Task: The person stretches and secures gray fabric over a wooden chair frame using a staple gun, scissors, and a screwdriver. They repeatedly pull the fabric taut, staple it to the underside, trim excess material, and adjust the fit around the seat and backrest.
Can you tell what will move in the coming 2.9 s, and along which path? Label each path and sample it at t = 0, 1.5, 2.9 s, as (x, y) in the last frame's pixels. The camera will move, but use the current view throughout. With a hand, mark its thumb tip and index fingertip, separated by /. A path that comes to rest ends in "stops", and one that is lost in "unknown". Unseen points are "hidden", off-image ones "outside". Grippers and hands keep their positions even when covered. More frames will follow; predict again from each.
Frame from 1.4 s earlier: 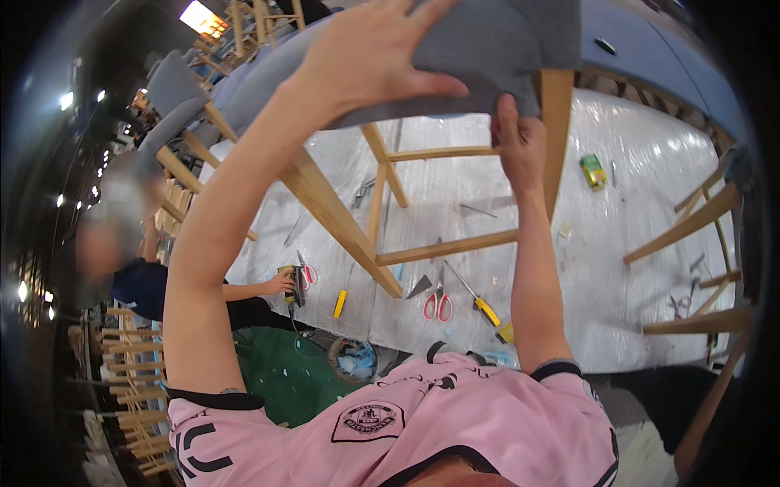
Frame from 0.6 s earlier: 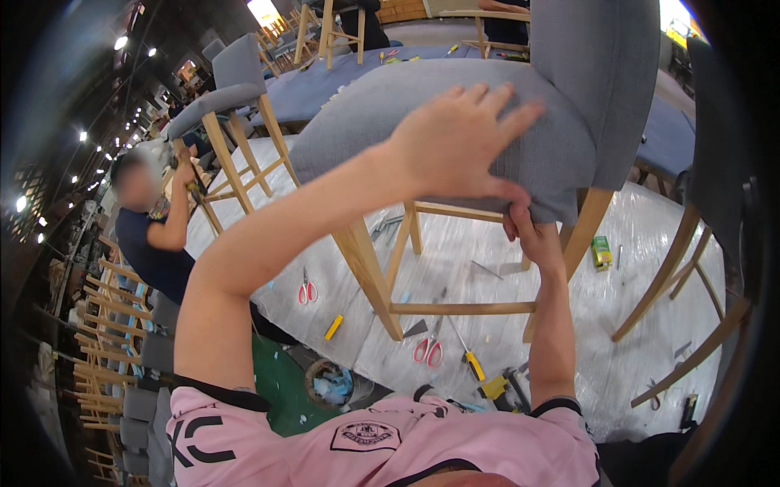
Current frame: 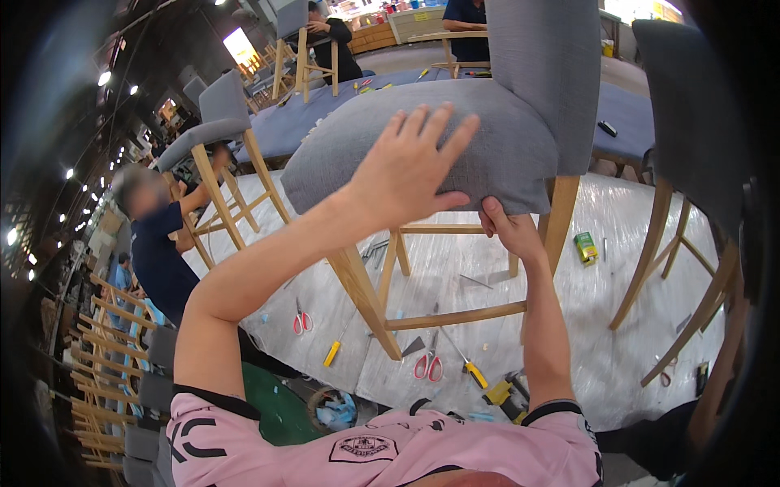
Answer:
yellow and black pneumatic staple gun: (507, 396) (545, 371) (496, 243)
left hand: (463, 193)/(471, 118) (473, 168)/(474, 105) (456, 168)/(450, 89)
right hand: (485, 199)/(487, 226) (547, 369)/(549, 354) (466, 233)/(481, 232)

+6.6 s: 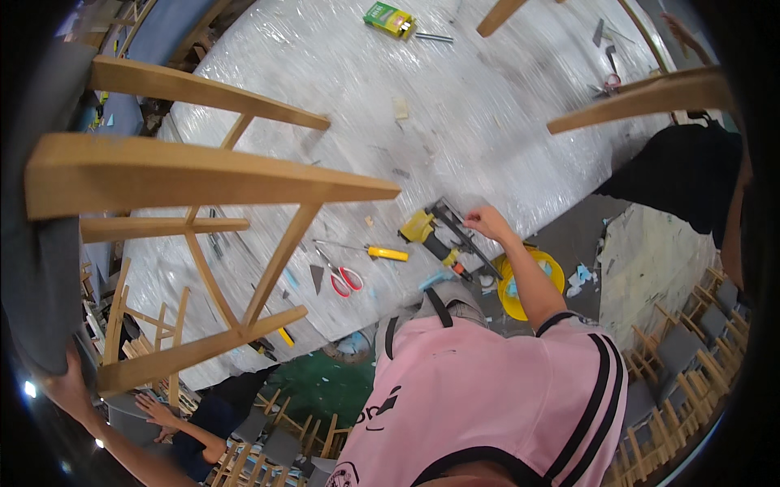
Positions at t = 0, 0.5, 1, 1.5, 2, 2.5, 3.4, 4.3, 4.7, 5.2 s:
yellow and black pneumatic staple gun: (436, 237) (436, 237) (437, 240) (421, 254) (470, 212) (428, 319) (428, 319) (428, 319) (436, 321) outside
right hand: (465, 225)/(468, 222) (462, 225)/(467, 218) (474, 269)/(482, 264) (435, 230)/(438, 227) (487, 190)/(490, 181) (90, 307)/(123, 296) (103, 270)/(148, 255) (487, 203)/(476, 202) (490, 170)/(482, 180) (416, 258)/(427, 217)

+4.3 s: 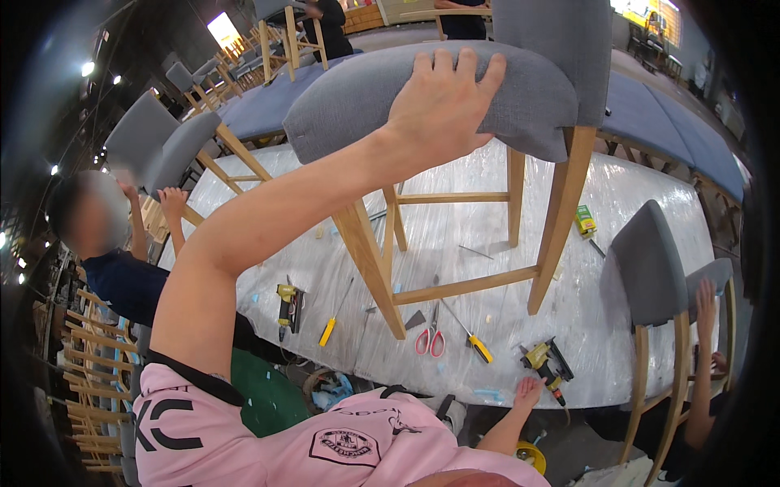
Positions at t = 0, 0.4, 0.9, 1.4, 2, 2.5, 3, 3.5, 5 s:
yellow and black pneumatic staple gun: (546, 364) (551, 365) (549, 324) (533, 220) (535, 188) (534, 200) (510, 215) (512, 204) (489, 206)
left hand: (486, 128)/(497, 61) (491, 131)/(505, 62) (495, 137)/(501, 61) (483, 127)/(508, 61) (468, 81)/(423, 13) (466, 122)/(476, 52) (461, 133)/(490, 65) (465, 126)/(468, 35) (416, 122)/(426, 41)
right hand: (546, 377)/(534, 377) (564, 356)/(553, 361) (552, 330)/(567, 316) (493, 212)/(504, 183) (493, 197)/(500, 167) (488, 196)/(498, 168) (468, 214)/(476, 189) (471, 207)/(478, 177) (446, 209)/(452, 182)

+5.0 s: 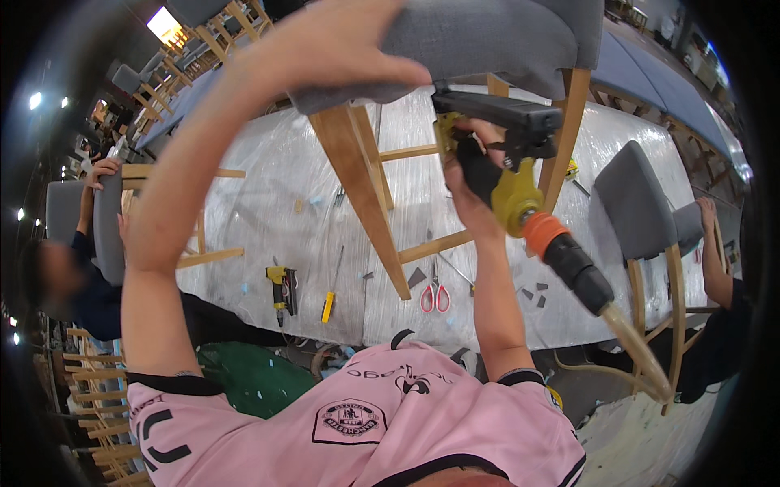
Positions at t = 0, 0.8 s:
yellow and black pneumatic staple gun: (494, 152) (471, 162)
left hand: (420, 68)/outside (404, 81)/outside
right hand: (452, 159)/(458, 129) (426, 160)/(429, 137)

